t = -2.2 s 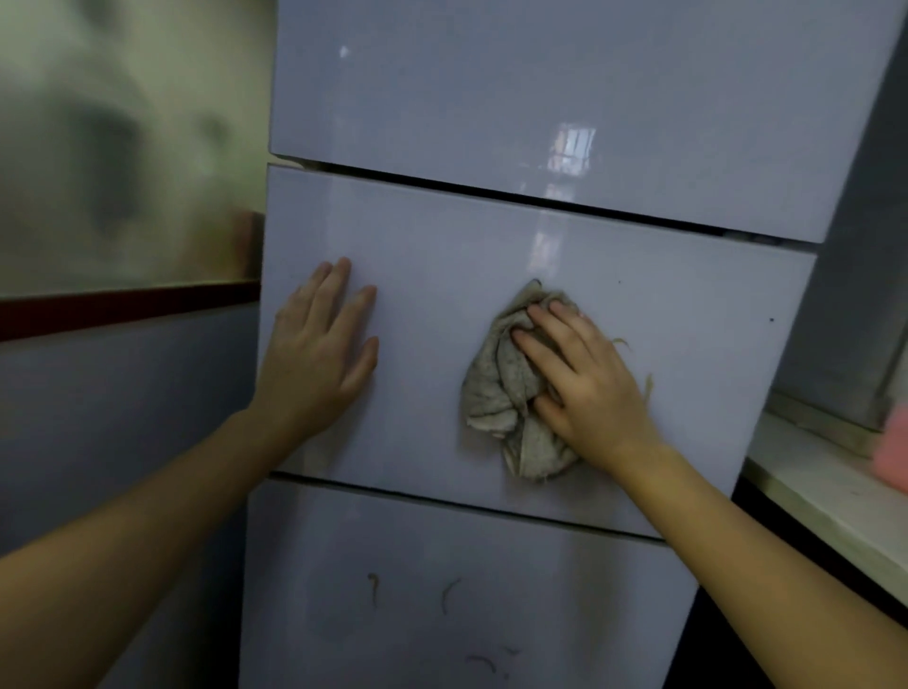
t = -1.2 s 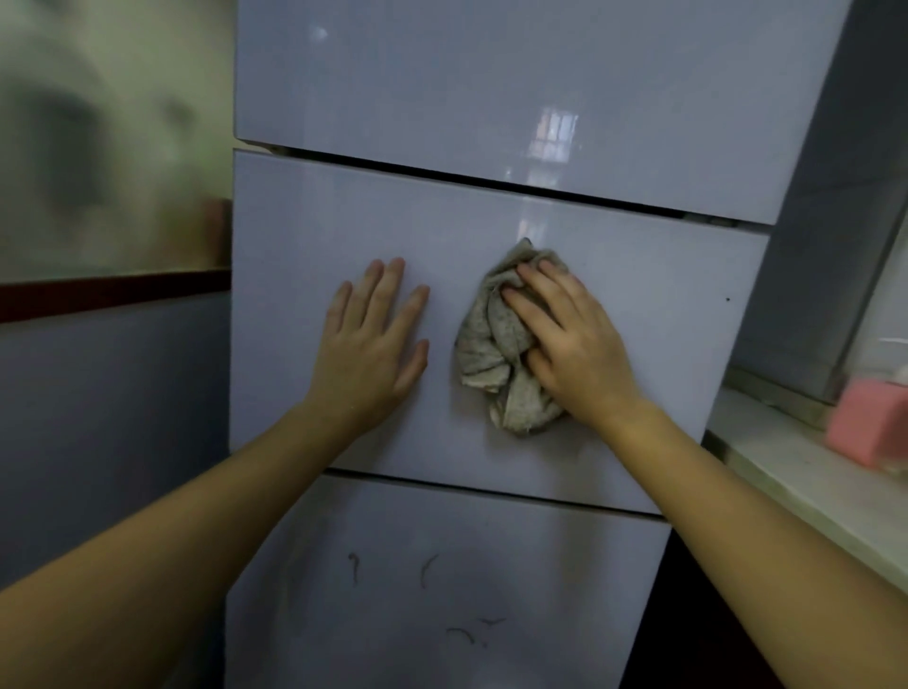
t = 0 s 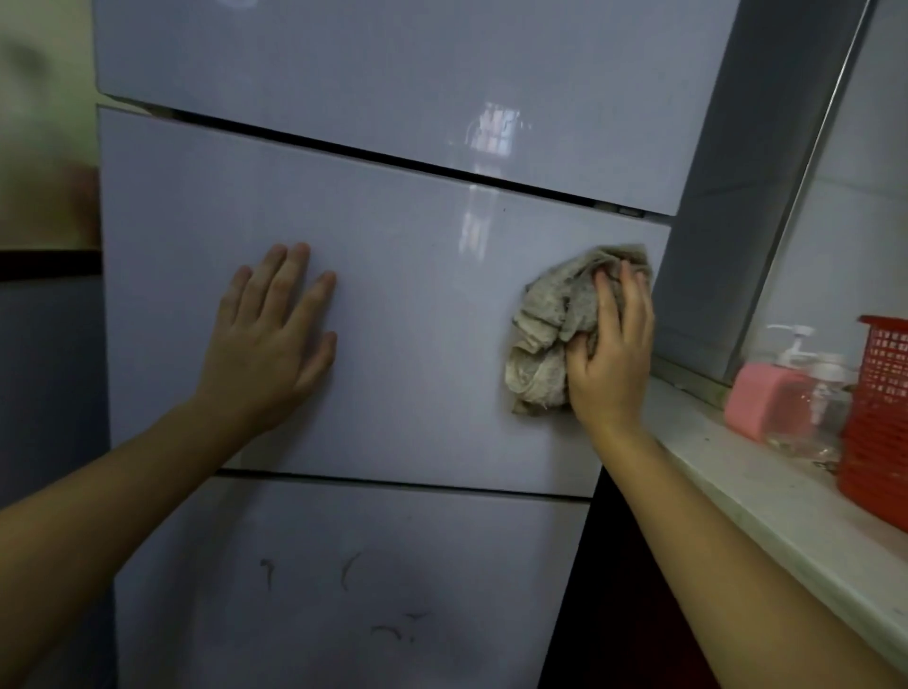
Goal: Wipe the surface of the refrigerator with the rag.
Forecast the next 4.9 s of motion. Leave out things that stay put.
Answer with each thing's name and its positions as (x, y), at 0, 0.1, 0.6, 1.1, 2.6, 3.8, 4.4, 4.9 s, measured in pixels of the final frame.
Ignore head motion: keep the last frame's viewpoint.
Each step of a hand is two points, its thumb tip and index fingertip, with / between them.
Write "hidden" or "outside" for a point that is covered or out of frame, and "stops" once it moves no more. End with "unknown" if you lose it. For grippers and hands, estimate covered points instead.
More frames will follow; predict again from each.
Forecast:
crumpled gray rag: (570, 327) (566, 347) (537, 320) (440, 330) (316, 333) (370, 440) (443, 485) (349, 448)
left hand: (326, 327)/(316, 269) (331, 327)/(316, 270) (283, 319)/(269, 260) (283, 322)/(264, 265) (197, 333)/(196, 283) (234, 369)/(214, 313) (255, 381)/(234, 331) (245, 384)/(230, 332)
right hand: (589, 327)/(608, 271) (588, 351)/(607, 294) (548, 309)/(565, 255) (458, 321)/(442, 270) (312, 326)/(311, 284) (361, 437)/(362, 393) (443, 481)/(441, 440) (342, 445)/(340, 402)

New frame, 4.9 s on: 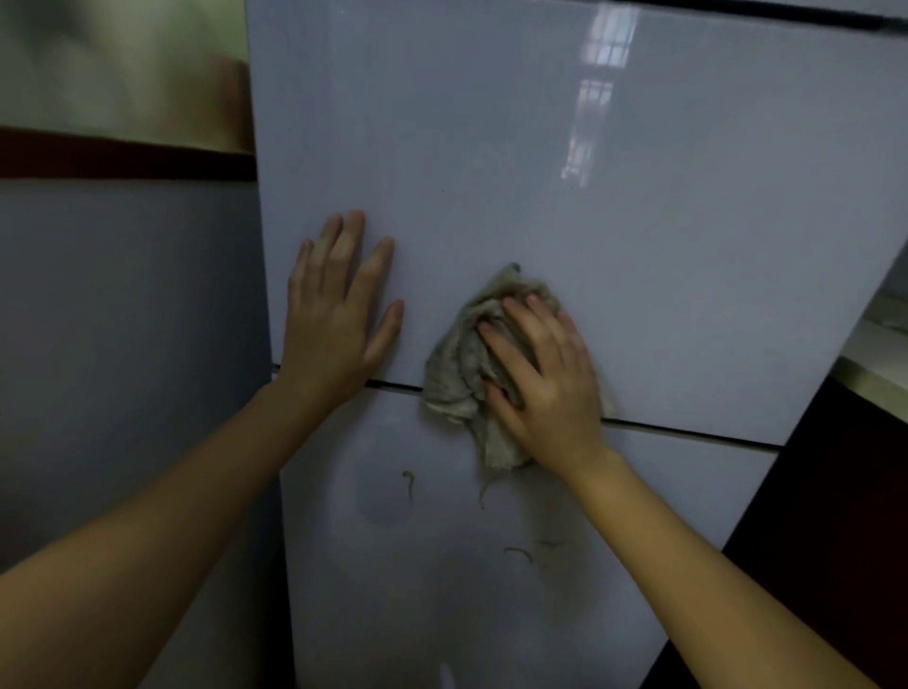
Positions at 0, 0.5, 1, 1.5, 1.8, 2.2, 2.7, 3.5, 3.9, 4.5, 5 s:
crumpled gray rag: (499, 367) (454, 416) (425, 450) (428, 511) (448, 506) (454, 551) (471, 538) (441, 502) (539, 473) (439, 454) (372, 448)
left hand: (393, 293)/(377, 236) (325, 446)/(307, 400) (344, 532)/(326, 485) (357, 504)/(334, 462) (355, 499)/(333, 456) (368, 503)/(345, 459) (386, 511)/(363, 469) (381, 506)/(363, 462) (385, 476)/(365, 430) (353, 476)/(339, 437) (324, 493)/(309, 447)
right hand: (491, 363)/(491, 316) (452, 414)/(442, 375) (427, 455)/(421, 418) (435, 510)/(429, 481) (451, 503)/(442, 472) (458, 546)/(449, 521) (476, 534)/(465, 507) (450, 500)/(440, 470) (563, 459)/(534, 433) (441, 442)/(424, 414) (358, 451)/(347, 409)

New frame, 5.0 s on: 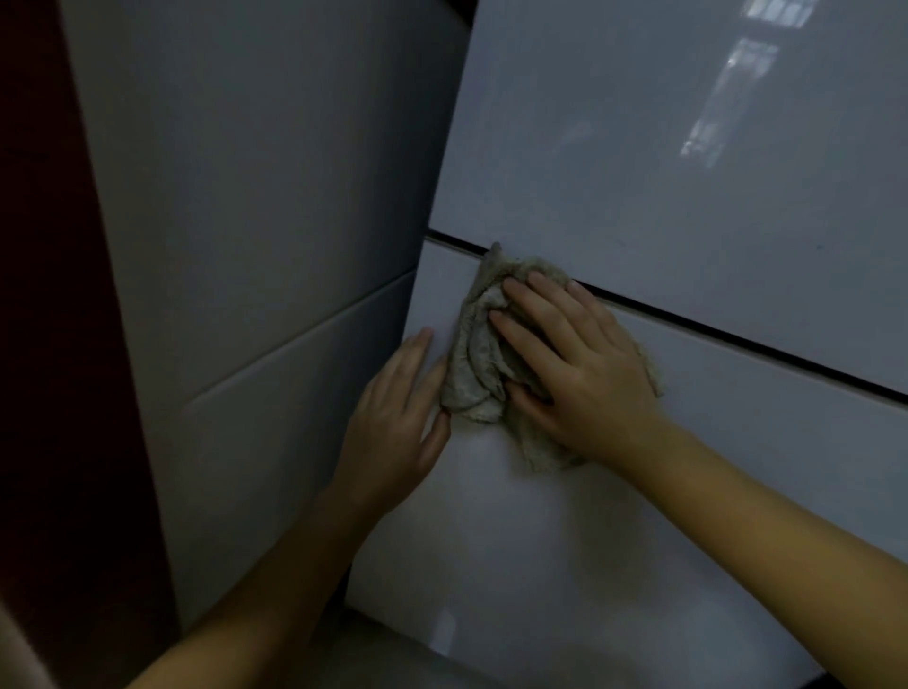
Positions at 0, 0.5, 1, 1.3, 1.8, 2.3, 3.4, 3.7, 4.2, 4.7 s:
crumpled gray rag: (525, 358) (493, 352) (656, 444) (761, 484) (669, 574) (826, 524) (809, 539) (734, 485) (715, 480) outside
left hand: (443, 403)/(438, 346) (440, 384)/(425, 329) (518, 428)/(518, 366) (568, 455)/(574, 397) (560, 451)/(568, 396) (555, 449)/(560, 394) (562, 452)/(567, 393) (557, 448)/(561, 393) (563, 443)/(571, 387) (604, 177)/(607, 104)
right hand: (506, 358)/(506, 303) (480, 344)/(473, 304) (665, 439)/(664, 395) (761, 487)/(786, 438) (679, 565)/(656, 533) (831, 531)/(853, 487) (816, 550)/(848, 499) (727, 490)/(759, 443) (741, 479)/(721, 434) outside

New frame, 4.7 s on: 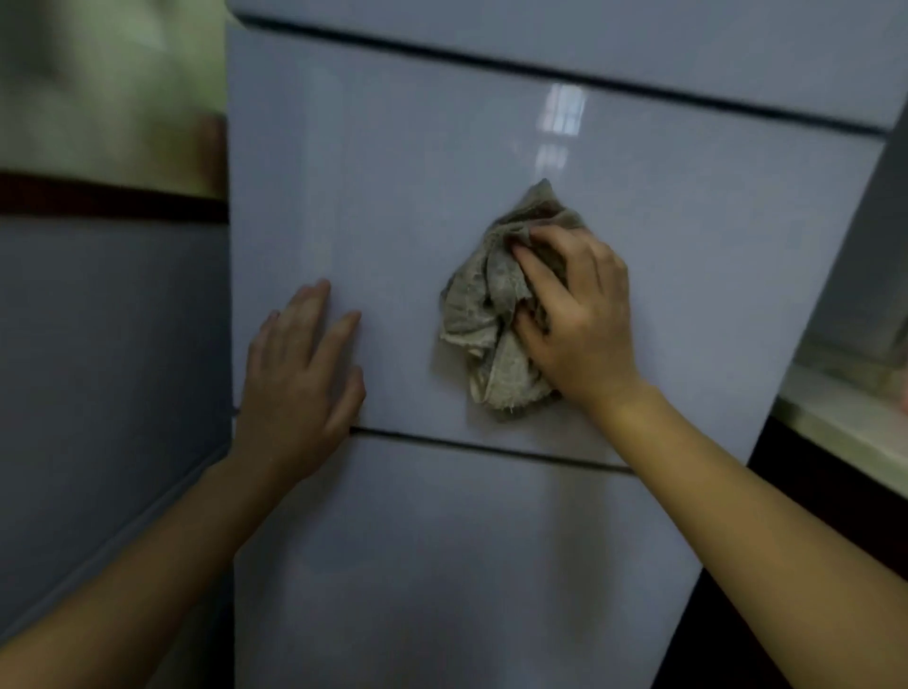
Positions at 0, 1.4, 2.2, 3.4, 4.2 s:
crumpled gray rag: (516, 301) (367, 375) (329, 239) (660, 430) (669, 259)
left hand: (352, 368)/(346, 316) (307, 372)/(293, 306) (311, 359)/(293, 308) (452, 284)/(443, 227) (447, 283)/(438, 223)
right hand: (532, 288)/(526, 241) (360, 373)/(344, 325) (334, 239)/(321, 172) (656, 431)/(658, 376) (661, 259)/(685, 185)

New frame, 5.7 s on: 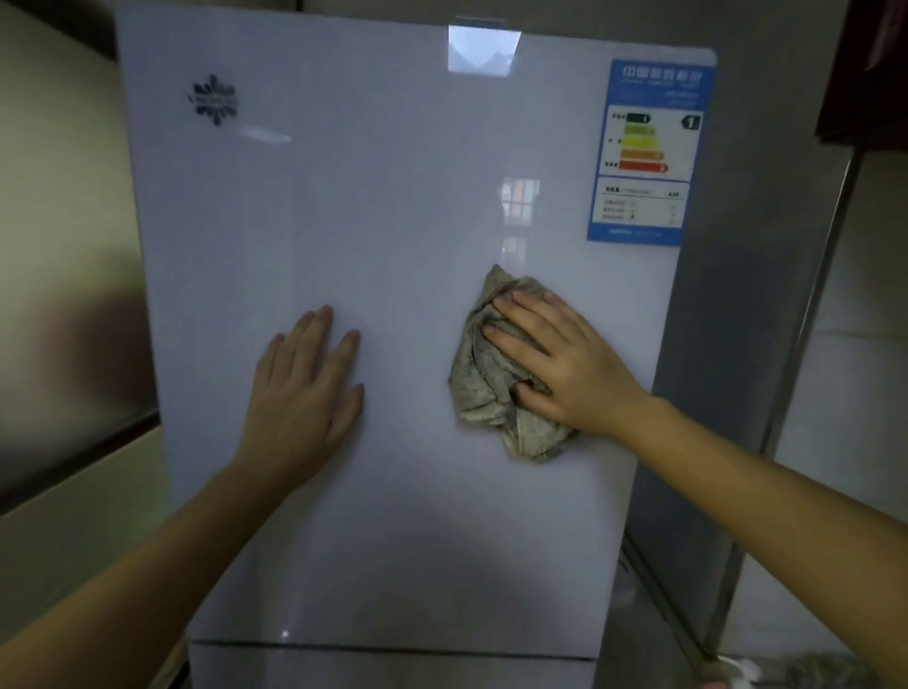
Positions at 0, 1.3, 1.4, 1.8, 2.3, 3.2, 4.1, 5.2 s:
crumpled gray rag: (511, 365) (558, 526) (555, 538) (532, 339) (486, 254) (364, 418) (317, 431) (325, 624)
left hand: (354, 381)/(341, 331) (393, 489)/(376, 441) (395, 494)/(378, 445) (350, 366)/(330, 321) (294, 317)/(281, 273) (233, 370)/(222, 325) (224, 370)/(207, 327) (233, 463)/(216, 420)
right hand: (512, 369)/(493, 316) (554, 534)/(529, 494) (552, 548)/(526, 511) (536, 338)/(527, 284) (480, 243)/(479, 186) (361, 403)/(344, 362) (310, 430)/(282, 386) (316, 610)/(300, 601)

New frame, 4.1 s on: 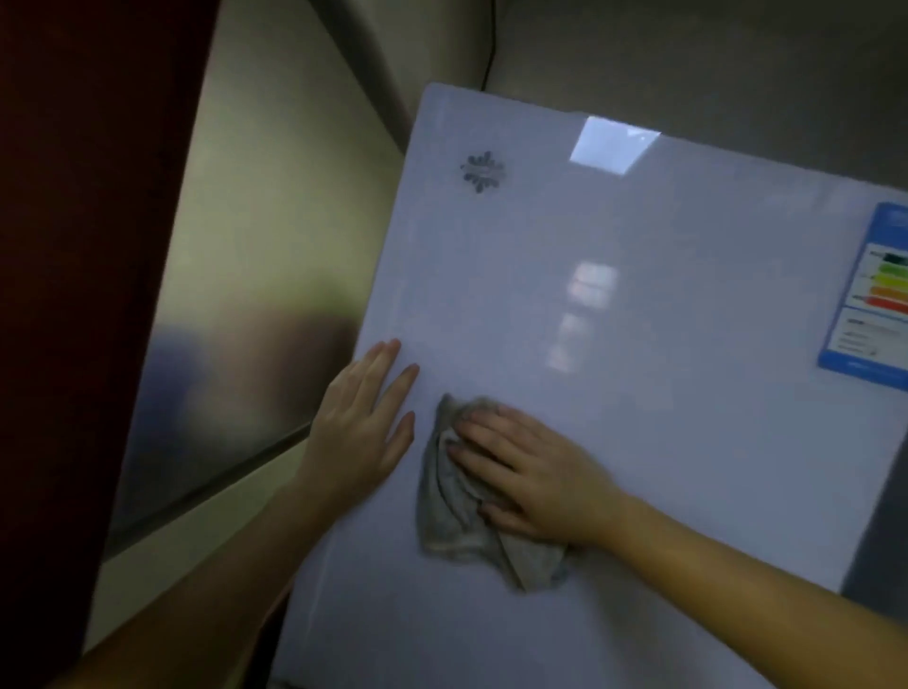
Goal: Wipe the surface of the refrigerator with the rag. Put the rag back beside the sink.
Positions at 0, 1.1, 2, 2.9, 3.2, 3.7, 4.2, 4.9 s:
crumpled gray rag: (487, 493) outside outside (775, 687) outside outside hidden hidden
left hand: (408, 407)/(404, 362) (386, 501)/(380, 453) (483, 574)/(473, 515) (561, 599)/(551, 541) outside outside outside unknown
right hand: (477, 489)/(460, 436) outside/(403, 672) outside/(587, 686) (797, 680)/(795, 637) outside outside unknown

